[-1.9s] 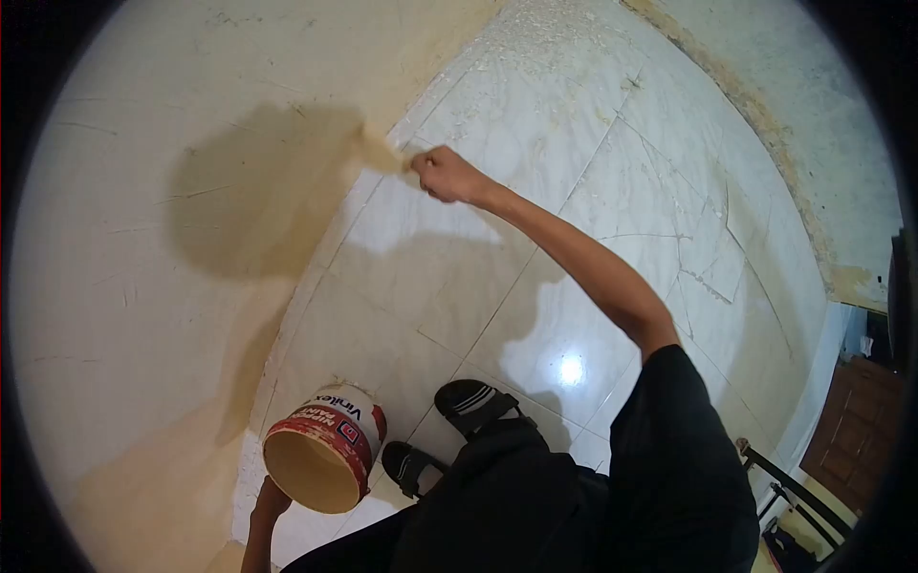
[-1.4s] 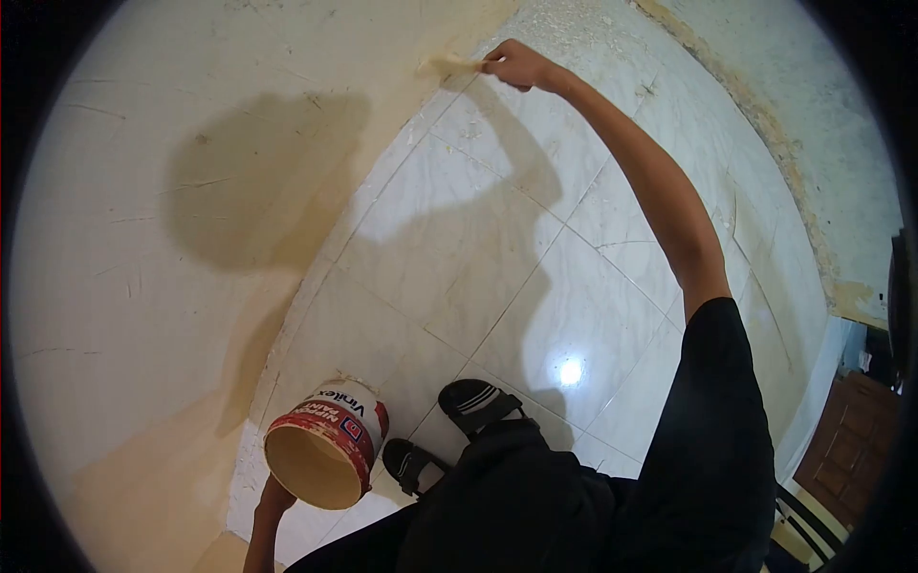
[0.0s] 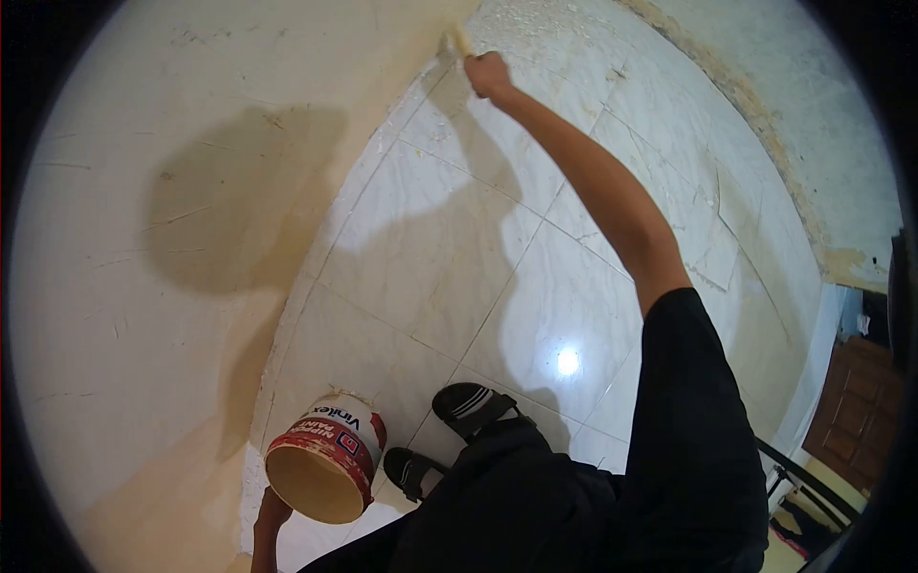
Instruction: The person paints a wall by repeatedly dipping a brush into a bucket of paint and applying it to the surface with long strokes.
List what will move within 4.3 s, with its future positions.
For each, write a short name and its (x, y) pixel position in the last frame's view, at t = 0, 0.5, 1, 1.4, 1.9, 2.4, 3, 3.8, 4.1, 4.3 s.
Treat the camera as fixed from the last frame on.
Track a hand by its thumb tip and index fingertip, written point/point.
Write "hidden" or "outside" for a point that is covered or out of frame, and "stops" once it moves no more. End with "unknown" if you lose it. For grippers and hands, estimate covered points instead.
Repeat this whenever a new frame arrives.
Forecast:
paint-covered flat brush: (460, 43) (417, 85) (361, 174) (392, 114) (408, 101) (408, 108) (439, 80) (428, 71) (422, 97) (448, 66)
right hand: (465, 56)/(471, 72) (450, 106)/(437, 109) (383, 189)/(372, 198) (394, 129)/(389, 143) (409, 116)/(405, 125) (408, 132)/(401, 140) (443, 102)/(434, 110) (428, 86)/(426, 92) (438, 119)/(431, 125) (445, 84)/(444, 89)

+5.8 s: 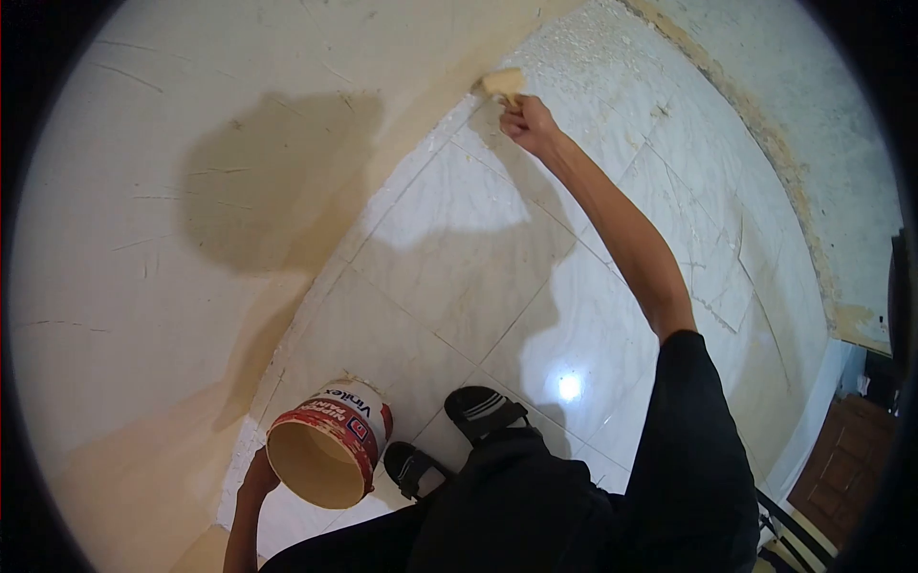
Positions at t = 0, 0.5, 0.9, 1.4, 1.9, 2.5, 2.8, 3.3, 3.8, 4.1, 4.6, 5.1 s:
paint-covered flat brush: (505, 85) (501, 86) (482, 106) (473, 104) (457, 125) (338, 346) (326, 413) (340, 412) (325, 409) (325, 409) (369, 373) (328, 373)
red and white paint bucket: (328, 444) (328, 443) (328, 445) (327, 444) (327, 445) (353, 387) stops
left hand: (286, 462)/(285, 451) (285, 466)/(283, 458) (288, 466)/(287, 455) (300, 460)/(298, 445) (315, 474)/(312, 460) (374, 454)/(362, 431) (333, 456)/(329, 432) (344, 467)/(340, 450) (343, 467)/(342, 448) (345, 459)/(344, 441) stops
right hand: (509, 101)/(510, 102) (507, 106)/(497, 111) (504, 121)/(499, 126) (497, 116)/(490, 122) (489, 136)/(485, 150) (400, 339)/(369, 309) (360, 400)/(351, 385) (357, 399)/(353, 395) (336, 394)/(328, 386) (341, 404)/(326, 389) (400, 371)/(421, 409) (368, 384)/(395, 422)

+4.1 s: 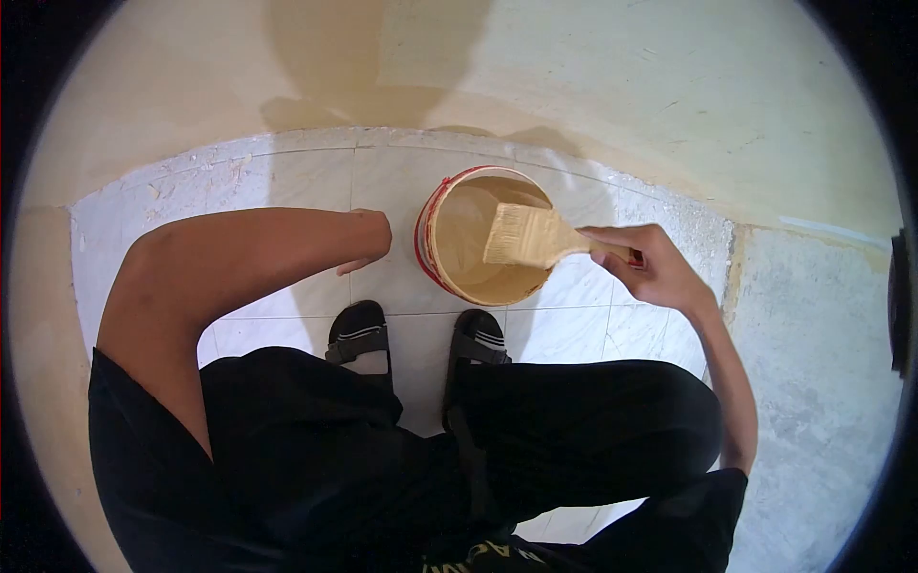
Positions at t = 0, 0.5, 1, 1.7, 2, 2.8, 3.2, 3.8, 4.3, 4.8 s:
paint-covered flat brush: (539, 238) (554, 251) (561, 223) (422, 95) (395, 88) (433, 79) (410, 75) (375, 101) (539, 98) (383, 99)
left hand: (332, 276)/(337, 259) (326, 269)/(337, 257) (339, 269)/(349, 255) (356, 265)/(361, 256) (350, 256)/(356, 249) (363, 254)/(372, 246) (336, 266)/(341, 256) (353, 265)/(360, 257) (351, 243)/(356, 239) (299, 286)/(310, 277)
right hand: (600, 258)/(583, 235) (586, 274)/(569, 307) (590, 262)/(580, 300) (475, 140)/(471, 114) (454, 134)/(450, 108) (490, 138)/(484, 105) (464, 128)/(457, 99) (438, 153)/(431, 125) (584, 150)/(582, 136) (461, 141)/(436, 106)

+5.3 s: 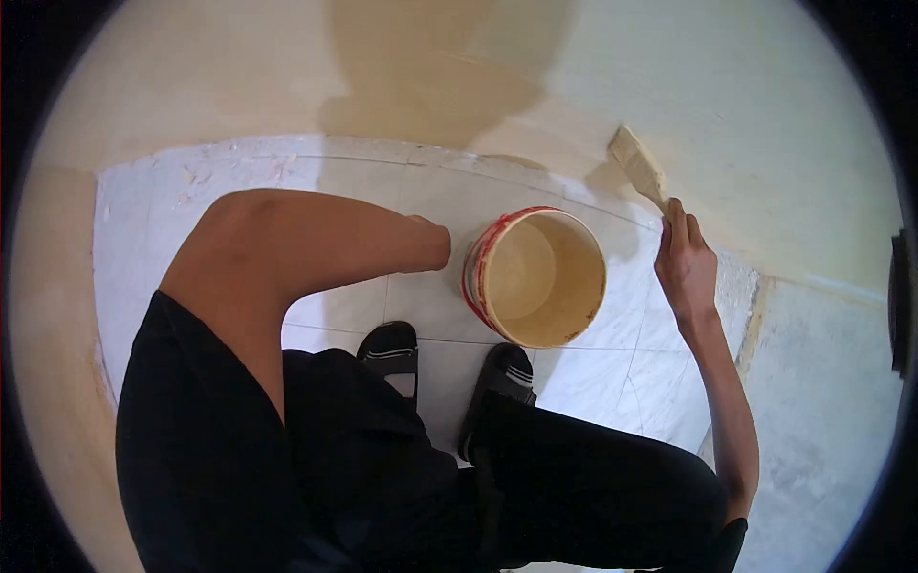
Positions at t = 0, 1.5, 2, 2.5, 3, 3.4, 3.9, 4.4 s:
paint-covered flat brush: (643, 170) (538, 269) (531, 267) (555, 276) (579, 302) (613, 302) (618, 226) (559, 159)
right hand: (671, 230)/(669, 200) (592, 285)/(572, 259) (578, 279)/(558, 258) (600, 292)/(589, 270) (620, 329)/(594, 349) (616, 335)/(616, 365) (653, 269)/(630, 274) (590, 214)/(587, 189)

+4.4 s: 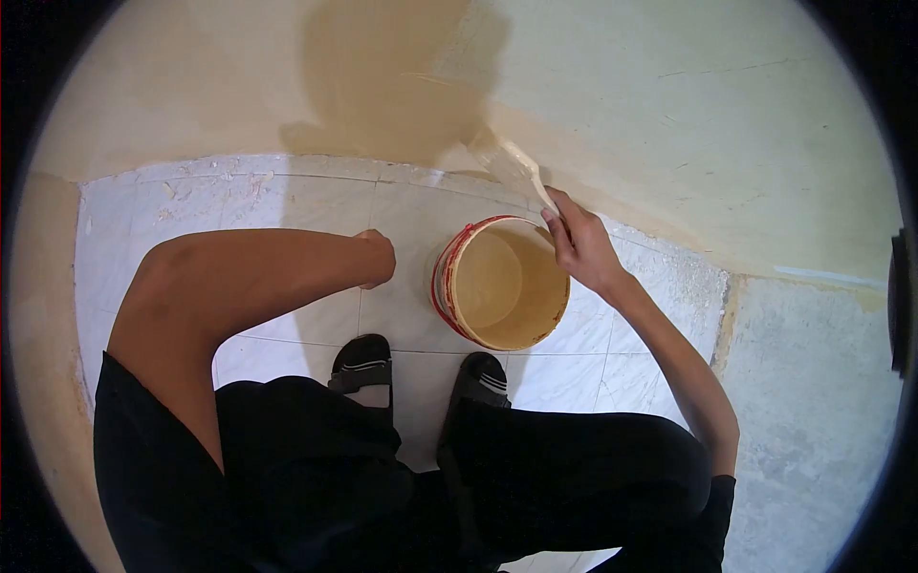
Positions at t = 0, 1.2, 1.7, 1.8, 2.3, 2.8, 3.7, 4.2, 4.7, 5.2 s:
paint-covered flat brush: (519, 169) (532, 154) (635, 208) (576, 181) (673, 250) (599, 203) (652, 223) (635, 247) (544, 287) (498, 272)
left hand: (353, 281)/(360, 274) (332, 285)/(338, 275) (345, 280)/(350, 270) (334, 282)/(338, 273) (319, 291)/(319, 283) (336, 287)/(330, 279) (342, 268)/(335, 260) (349, 268)/(344, 258) (362, 273)/(365, 268) (373, 276)/(378, 270)
right hand: (550, 218)/(546, 196) (566, 202)/(558, 180) (646, 255)/(645, 238) (602, 229)/(599, 217) (660, 277)/(659, 275) (600, 244)/(598, 236) (636, 245)/(635, 243) (643, 290)/(635, 285) (602, 293)/(590, 276) (550, 292)/(527, 263)

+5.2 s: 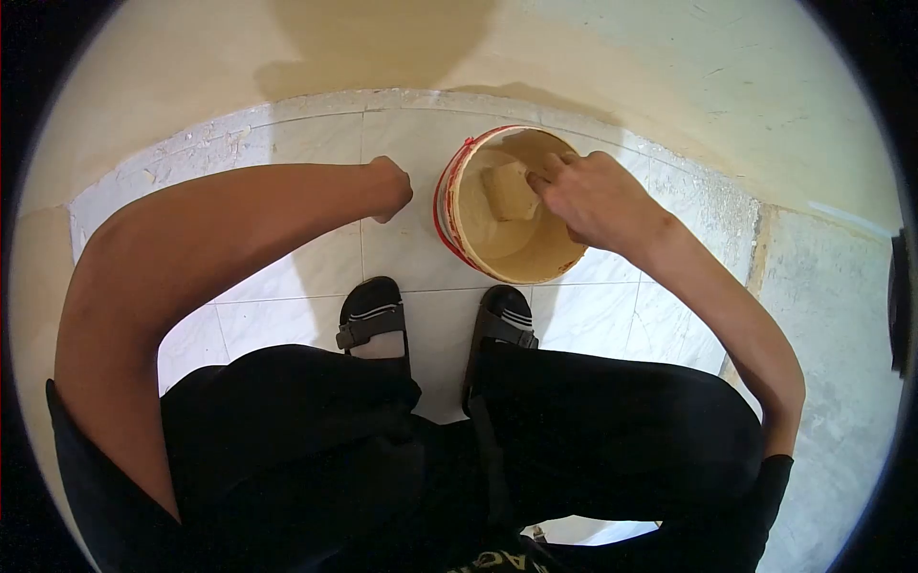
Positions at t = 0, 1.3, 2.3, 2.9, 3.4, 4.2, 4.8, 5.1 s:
paint-covered flat brush: (512, 191) (599, 228) (631, 117) (643, 121) (670, 125) (744, 182) (666, 141) (714, 156)
left hand: (368, 212)/(375, 206) (337, 219)/(339, 208) (313, 230)/(310, 224) (311, 245)/(307, 238) (324, 233)/(320, 225) (313, 242)/(310, 233) (320, 240)/(314, 229) (344, 230)/(341, 220)
right hand: (578, 211)/(546, 177) (629, 259)/(602, 277) (629, 162)/(623, 140) (652, 162)/(643, 151) (648, 161)/(649, 150) (732, 200)/(725, 200) (668, 184)/(664, 177) (715, 184)/(712, 181)

